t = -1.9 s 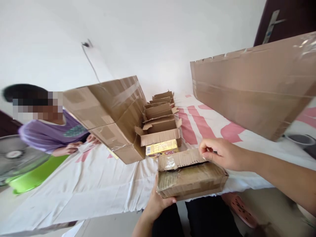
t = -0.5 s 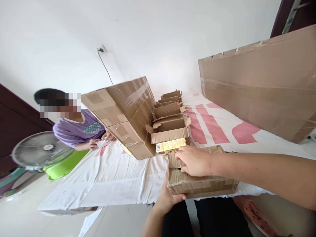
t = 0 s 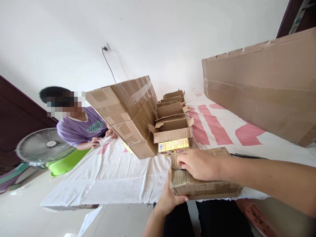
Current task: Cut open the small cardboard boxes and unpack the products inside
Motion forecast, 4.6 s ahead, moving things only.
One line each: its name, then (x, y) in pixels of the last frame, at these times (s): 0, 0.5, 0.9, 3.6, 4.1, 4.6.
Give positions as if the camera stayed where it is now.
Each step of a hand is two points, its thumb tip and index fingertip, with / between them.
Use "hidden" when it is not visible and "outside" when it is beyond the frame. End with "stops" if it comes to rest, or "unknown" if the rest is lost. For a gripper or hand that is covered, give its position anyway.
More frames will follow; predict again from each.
blue and yellow snack bag: hidden hidden hidden (197, 174) (196, 172) (216, 159)
right hand: (183, 166)/(183, 170) (187, 172)/(188, 175) (181, 165)/(177, 167) (213, 176)/(213, 168) (209, 159)/(210, 165) (232, 131)/(228, 136)

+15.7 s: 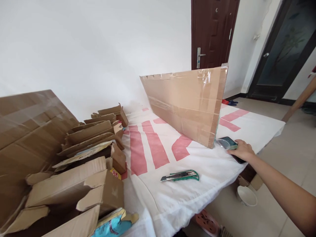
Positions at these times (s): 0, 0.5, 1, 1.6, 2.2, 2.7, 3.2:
black smartphone: (233, 149) (236, 149) (239, 158) hidden hidden hidden hidden
right hand: (227, 150)/(235, 141) (237, 145)/(245, 142) (219, 172)/(219, 165) outside outside stops

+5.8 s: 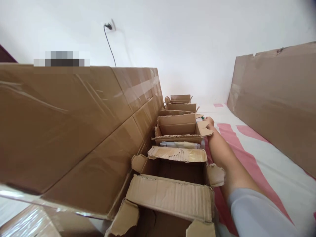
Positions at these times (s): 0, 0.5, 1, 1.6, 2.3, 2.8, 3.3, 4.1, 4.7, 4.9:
small brown cardboard box: (165, 214) (165, 214) (168, 191) (171, 167) (173, 165) stops
green utility knife: hidden (220, 148) (290, 236) outside outside outside outside hidden hidden hidden
small tape-covered cardboard box: (30, 224) (30, 224) (30, 224) (30, 224) (30, 224) outside outside outside outside outside

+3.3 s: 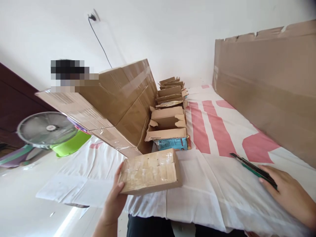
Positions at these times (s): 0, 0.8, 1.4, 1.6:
green utility knife: (254, 170) (229, 150) (175, 171) (178, 172)
small tape-covered cardboard box: (151, 172) (194, 183) stops
left hand: (124, 176)/(124, 163) (158, 187)/(155, 164) stops
right hand: (261, 176)/(257, 167) (238, 157)/(230, 146) (182, 172)/(174, 169) (188, 172)/(178, 169)

